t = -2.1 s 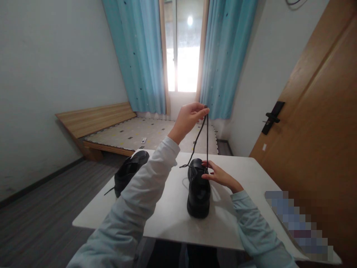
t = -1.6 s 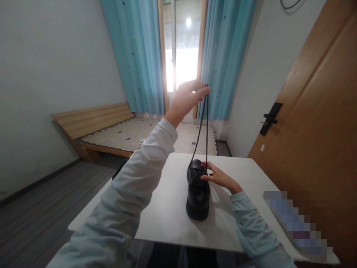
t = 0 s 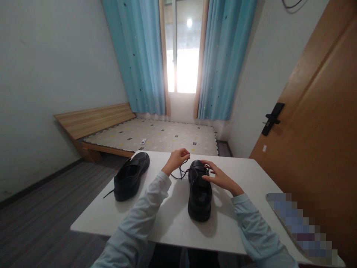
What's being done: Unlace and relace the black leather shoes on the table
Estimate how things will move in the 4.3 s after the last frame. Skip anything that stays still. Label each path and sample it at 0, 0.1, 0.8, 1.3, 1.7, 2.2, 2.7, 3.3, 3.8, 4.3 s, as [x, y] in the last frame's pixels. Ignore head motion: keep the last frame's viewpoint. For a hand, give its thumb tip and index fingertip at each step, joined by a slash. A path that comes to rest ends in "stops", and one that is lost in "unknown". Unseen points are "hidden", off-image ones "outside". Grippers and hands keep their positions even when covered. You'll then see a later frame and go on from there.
black shoelace: [184, 170] [184, 172] [185, 172] [190, 170] [191, 170] [191, 170] [191, 170] [192, 170] [189, 169] [189, 167]
left hand: [189, 156]/[190, 156] [190, 159]/[191, 160] [189, 169]/[189, 169] [189, 171]/[190, 170] [190, 170]/[191, 170] [191, 170]/[191, 170] [192, 168]/[190, 171] [189, 171]/[190, 171] [186, 171]/[188, 168] [183, 162]/[184, 162]
right hand: [203, 177]/[200, 162] [202, 176]/[199, 164] [199, 173]/[194, 170] [198, 172]/[193, 169] [198, 172]/[192, 169] [197, 172]/[193, 170] [196, 172]/[195, 171] [196, 172]/[195, 171] [200, 168]/[199, 169] [210, 159]/[210, 161]

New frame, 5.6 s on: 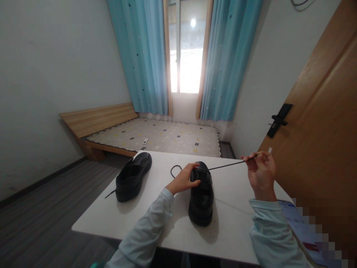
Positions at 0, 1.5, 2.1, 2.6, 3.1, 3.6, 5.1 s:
black shoelace: [223, 166] [210, 172] [210, 174] [209, 175] [198, 167] [192, 168] [199, 176]
left hand: [199, 182]/[200, 166] [202, 178]/[207, 174] [206, 179]/[208, 174] [205, 178]/[207, 176] [195, 163]/[197, 165] [183, 155]/[182, 158] [199, 178]/[197, 175]
right hand: [258, 153]/[260, 154] [214, 174]/[211, 176] [210, 174]/[212, 174] [209, 176]/[210, 171] [205, 183]/[206, 172] [207, 183]/[208, 174] [203, 179]/[202, 179]

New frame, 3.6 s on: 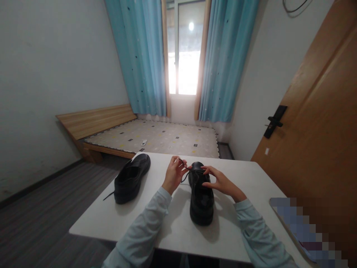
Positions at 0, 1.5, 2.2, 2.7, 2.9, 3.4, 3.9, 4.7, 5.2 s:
black shoelace: [189, 170] [196, 178] [199, 177] [204, 179] [207, 183] [213, 190] [202, 178] [185, 180] [184, 178]
left hand: [180, 157]/[179, 160] [196, 179]/[194, 177] [201, 186]/[198, 166] [199, 187]/[199, 169] [198, 186]/[199, 170] [197, 186]/[198, 171] [197, 179]/[197, 169] [181, 181]/[182, 179] [184, 168]/[184, 168]
right hand: [203, 184]/[205, 176] [200, 180]/[199, 180] [201, 178]/[201, 180] [214, 175]/[212, 178] [213, 180]/[211, 183] [220, 185]/[223, 188] [209, 188]/[210, 188] [211, 171]/[210, 171] [212, 167]/[211, 167]

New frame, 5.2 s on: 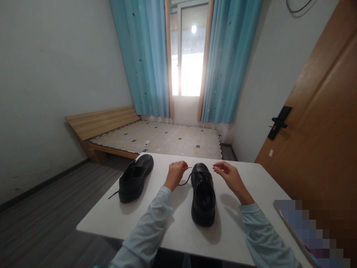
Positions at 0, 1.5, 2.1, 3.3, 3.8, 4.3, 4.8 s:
black shoelace: [187, 178] [197, 172] [206, 166] [207, 174] stops
left hand: [187, 168]/[187, 168] [200, 173]/[198, 170] [194, 171]/[197, 169] [201, 175]/[203, 175] stops
right hand: [214, 168]/[214, 167] [206, 172]/[202, 169] [215, 164]/[218, 165] [210, 174]/[210, 176] [209, 174]/[211, 176] [209, 174]/[209, 177] [209, 175]/[207, 173]

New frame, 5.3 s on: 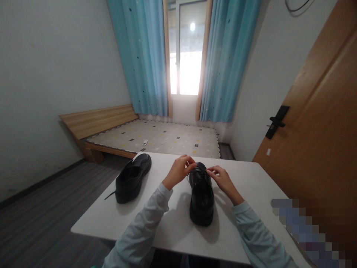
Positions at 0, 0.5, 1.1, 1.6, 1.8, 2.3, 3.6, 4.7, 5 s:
black shoelace: [200, 169] [199, 170] [202, 169] [202, 170] [198, 170] [191, 167] [181, 169] [175, 163] [179, 171]
left hand: [196, 165]/[196, 166] [193, 167]/[191, 169] [189, 163]/[188, 165] [184, 160]/[183, 163] [182, 158]/[181, 161] [175, 154]/[174, 157] [171, 156]/[173, 152] [153, 151]/[149, 150] [174, 158]/[171, 156]
right hand: [207, 170]/[206, 171] [208, 171]/[206, 171] [212, 168]/[209, 170] [214, 168]/[211, 171] [210, 171]/[209, 172] [208, 172]/[209, 173] [203, 180]/[202, 170] [203, 183]/[203, 168] [202, 177]/[201, 174]

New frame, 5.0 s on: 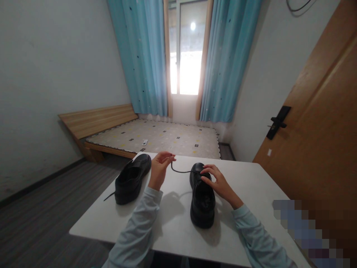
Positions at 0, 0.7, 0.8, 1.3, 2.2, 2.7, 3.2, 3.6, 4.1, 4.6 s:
black shoelace: [179, 171] [194, 175] [194, 175] [195, 176] [195, 176] [196, 176] [197, 175] [199, 175] [209, 166] [217, 166]
left hand: [174, 158]/[171, 155] [192, 177]/[195, 176] [193, 177]/[195, 177] [194, 177]/[196, 176] [196, 176]/[194, 174] [194, 176]/[195, 175] [195, 176]/[194, 175] [200, 184]/[198, 169] stops
right hand: [202, 177]/[201, 174] [202, 173]/[197, 177] [202, 174]/[197, 177] [202, 173]/[197, 178] [202, 173]/[197, 178] [201, 174]/[197, 178] [200, 176]/[198, 178] [201, 174]/[200, 176] [216, 160]/[214, 164] [241, 154]/[240, 158]

